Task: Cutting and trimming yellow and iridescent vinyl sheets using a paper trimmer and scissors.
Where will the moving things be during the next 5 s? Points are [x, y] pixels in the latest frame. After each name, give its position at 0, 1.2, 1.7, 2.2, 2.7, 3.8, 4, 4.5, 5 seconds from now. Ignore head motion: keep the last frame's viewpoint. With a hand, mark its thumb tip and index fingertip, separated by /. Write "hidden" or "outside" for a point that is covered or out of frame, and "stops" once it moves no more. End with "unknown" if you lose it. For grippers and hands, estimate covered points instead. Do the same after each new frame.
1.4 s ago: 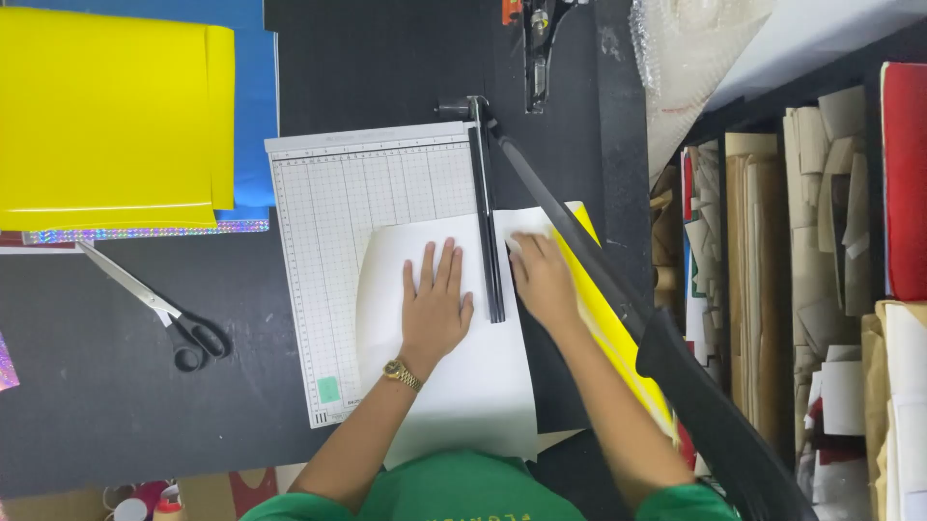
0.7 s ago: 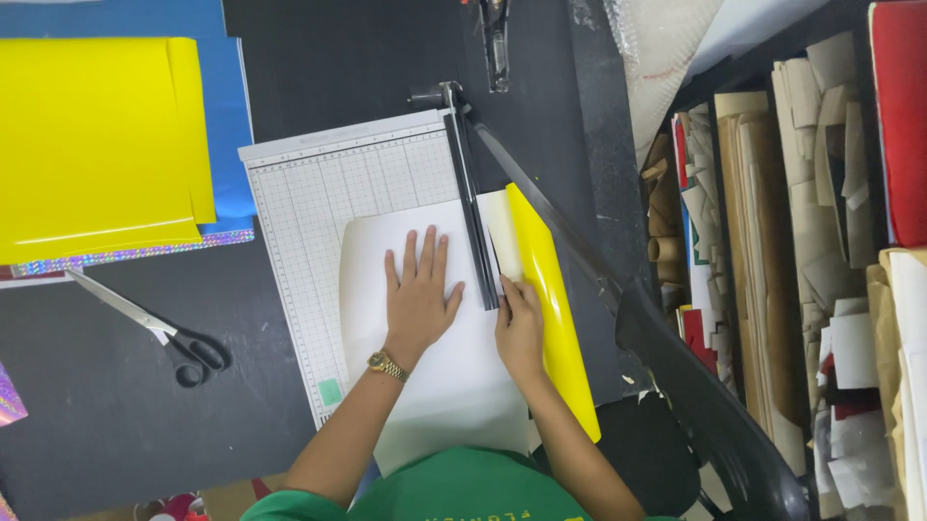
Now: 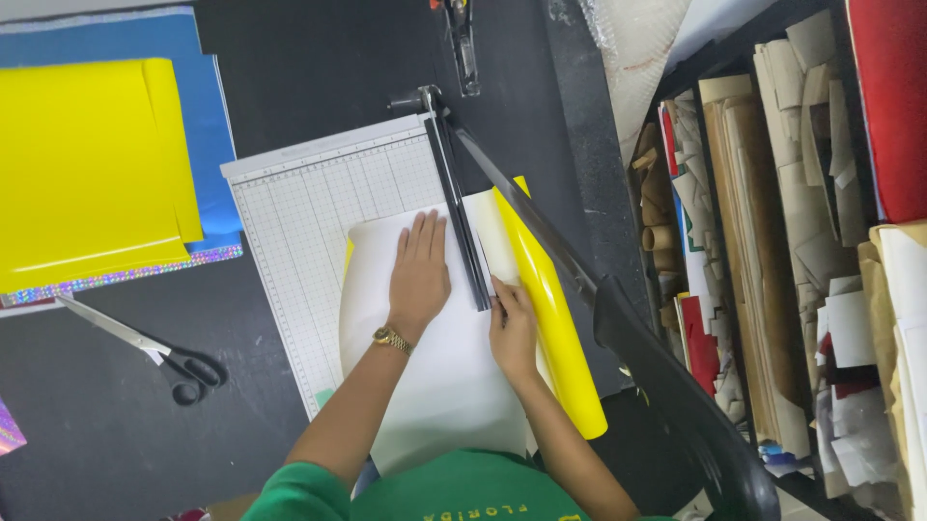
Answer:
black paper trimmer blade arm: [601, 304] [510, 290] [509, 290] [596, 280] [628, 155] [588, 137] stops
large notched yellow vinyl sheet: [442, 336] [443, 345] [442, 347] [443, 343] [444, 344] [403, 323] [232, 272] [71, 333] [44, 339]
yellow vinyl sheet: hidden [543, 308] [543, 308] [543, 308] [543, 308] [641, 364] [629, 369] [443, 331] [395, 388]
left hand: [439, 258]/[444, 220] [446, 256]/[449, 218] [444, 257]/[448, 219] [448, 254]/[449, 217] [416, 264]/[422, 225] [309, 313]/[301, 286] [110, 320]/[86, 309] [3, 397]/outside [287, 352]/[355, 362]
right hand: [495, 301]/[495, 276] [529, 405]/[544, 404] [524, 401]/[538, 399] [671, 361]/[681, 386] [725, 256]/outside [584, 429]/[607, 399] [552, 466]/[574, 433] [434, 435]/[456, 404] [428, 467]/[386, 463]

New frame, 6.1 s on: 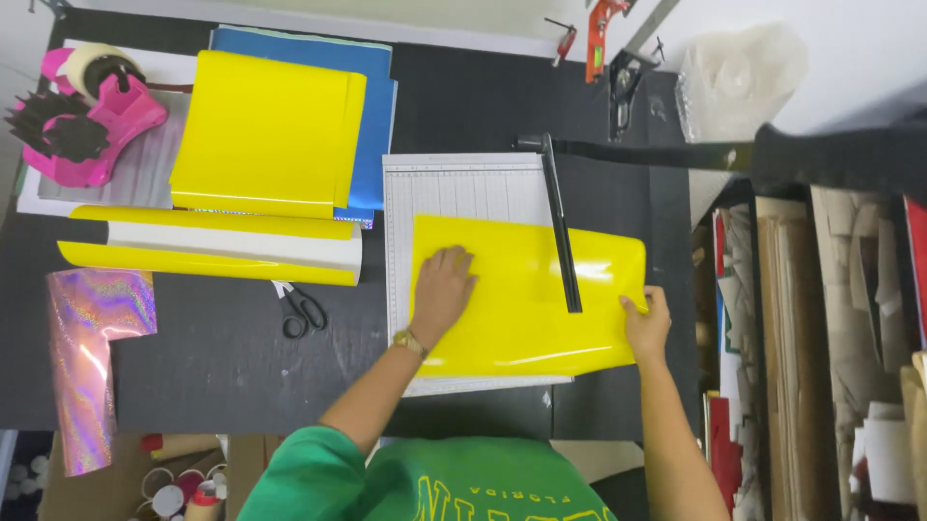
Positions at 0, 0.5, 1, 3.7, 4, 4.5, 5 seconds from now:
yellow vinyl sheet: [524, 300] [527, 247] [538, 241] [382, 331] [282, 409] [254, 451] [277, 428]
left hand: [473, 280]/[471, 255] [488, 254]/[473, 213] [477, 233]/[465, 195] [371, 416]/[372, 391] [174, 425]/[156, 409] [189, 381]/[139, 342] [208, 360]/[181, 343]
right hand: [622, 297]/[635, 291] [606, 220]/[637, 193] [621, 190]/[622, 174] [425, 299]/[419, 284] [371, 289]/[383, 289] [323, 329]/[327, 342] [365, 324]/[366, 321]

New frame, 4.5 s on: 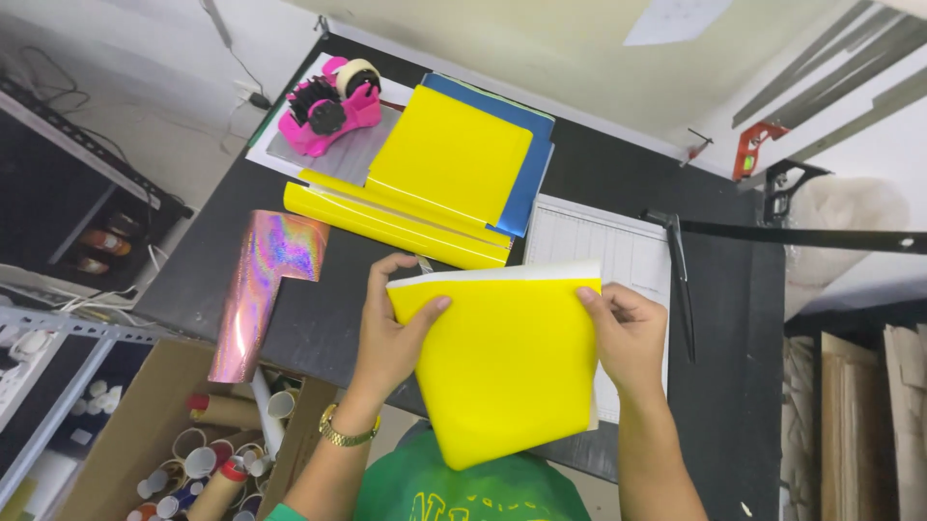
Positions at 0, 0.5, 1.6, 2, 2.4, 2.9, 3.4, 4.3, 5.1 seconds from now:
yellow vinyl sheet: [504, 362] [511, 354] [609, 362] [593, 391] [619, 385] [629, 377] [629, 378] [633, 373] [640, 372]
left hand: [446, 298]/[410, 258] [452, 289]/[428, 272] [557, 307]/[546, 298] [569, 315]/[560, 315] [590, 310]/[575, 300] [594, 310]/[586, 302] [593, 312]/[592, 301] [590, 314]/[587, 304] [585, 329]/[585, 308]
right hand: [572, 283]/[571, 294] [594, 292]/[592, 292] [697, 317]/[691, 316] [649, 355]/[646, 363] [660, 340]/[664, 336] [668, 334]/[675, 326] [665, 338]/[671, 329] [673, 322]/[680, 322] [674, 318]/[682, 319]

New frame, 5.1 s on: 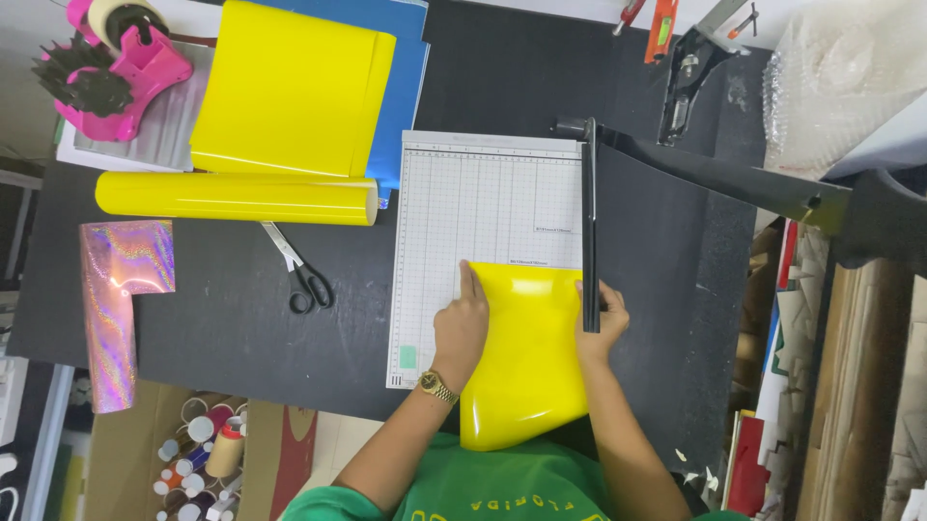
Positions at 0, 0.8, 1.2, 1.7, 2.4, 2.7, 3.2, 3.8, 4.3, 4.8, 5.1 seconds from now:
yellow vinyl sheet: [527, 350] [525, 355] [519, 362] [518, 416] [578, 375] [603, 290] [584, 334] [582, 294] [563, 228] stops
left hand: [469, 303]/[468, 276] [477, 298]/[472, 278] [476, 299]/[473, 270] [410, 432]/[413, 376] [473, 293]/[473, 271] [480, 264]/[497, 243] [503, 369]/[499, 301] [515, 316]/[512, 252] [512, 231]/[502, 179] stops
right hand: [567, 280]/[577, 279] [565, 282]/[574, 283] [560, 341]/[581, 322] [606, 449]/[619, 411] [703, 391]/[723, 368] [722, 284]/[737, 267] [694, 340]/[690, 344] [606, 332]/[613, 311] [675, 338]/[682, 322] [655, 314]/[668, 298] [694, 312]/[709, 296]

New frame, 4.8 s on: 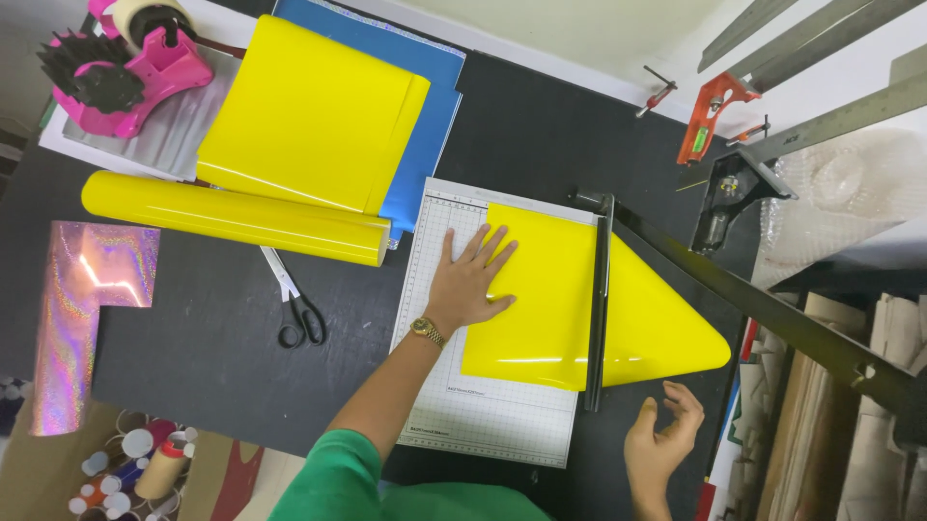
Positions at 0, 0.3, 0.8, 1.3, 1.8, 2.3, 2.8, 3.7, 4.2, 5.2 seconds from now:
black paper trimmer blade arm: [789, 324] [789, 324] [789, 324] [844, 345] [642, 393] [582, 373] [643, 432] [750, 457] stops
yellow vinyl sheet: [571, 301] [572, 301] [574, 302] [567, 315] [568, 316] [548, 307] [531, 305] [479, 373] [478, 374] [439, 390]
small curled yellow vinyl sheet: hidden hidden hidden hidden hidden hidden [764, 431] [764, 431] [682, 304] [440, 389]
left hand: [521, 296]/[519, 241] [521, 296]/[520, 241] [525, 297]/[522, 239] [524, 304]/[520, 244] [530, 304]/[527, 244] [532, 303]/[531, 244] [528, 307]/[526, 248] [469, 440]/[461, 386] [438, 423]/[398, 384] [359, 390]/[378, 388]
right hand: [653, 401]/[668, 388] [693, 408]/[710, 396] unknown

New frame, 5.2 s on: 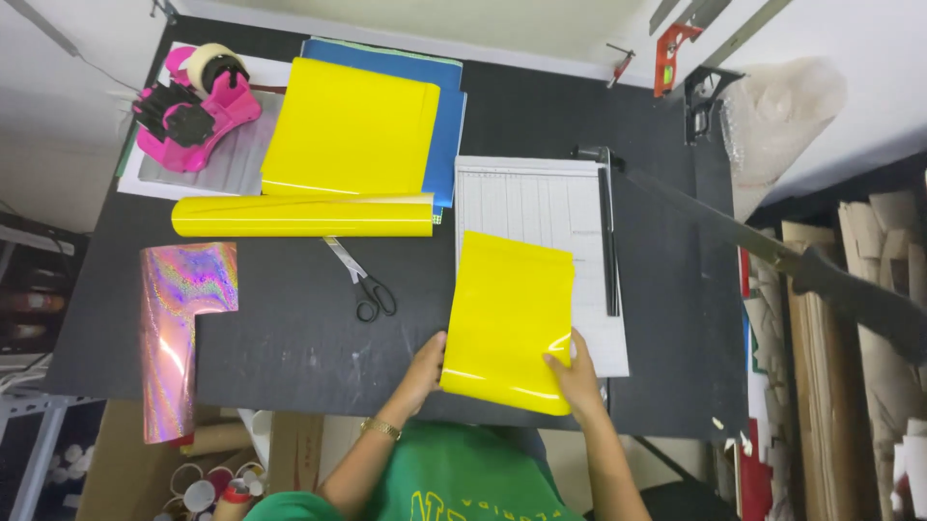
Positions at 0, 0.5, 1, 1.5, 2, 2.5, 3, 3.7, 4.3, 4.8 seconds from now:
yellow vinyl sheet: [510, 323] [512, 309] [508, 316] [507, 310] [506, 305] [516, 316] [506, 328] [485, 352] [470, 357] [465, 353]
small curled yellow vinyl sheet: [511, 318] [511, 306] [508, 313] [508, 308] [507, 305] [517, 317] [506, 328] [485, 352] [463, 371] [465, 353]
left hand: [444, 333]/[453, 340] [470, 350]/[460, 326] [473, 361]/[456, 326] [493, 391]/[506, 379] [498, 368]/[494, 353] [492, 379]/[495, 354] [486, 383]/[492, 374] [465, 356]/[467, 362] [451, 359]/[449, 354] [448, 372]/[446, 361]
right hand: [547, 354]/[572, 325] [536, 342]/[559, 320] [513, 395]/[502, 385] [517, 389]/[506, 384] [520, 364]/[506, 346] [512, 383]/[508, 362] [525, 377]/[515, 359] [502, 369]/[499, 350] [481, 372]/[481, 350] [474, 366]/[470, 342]

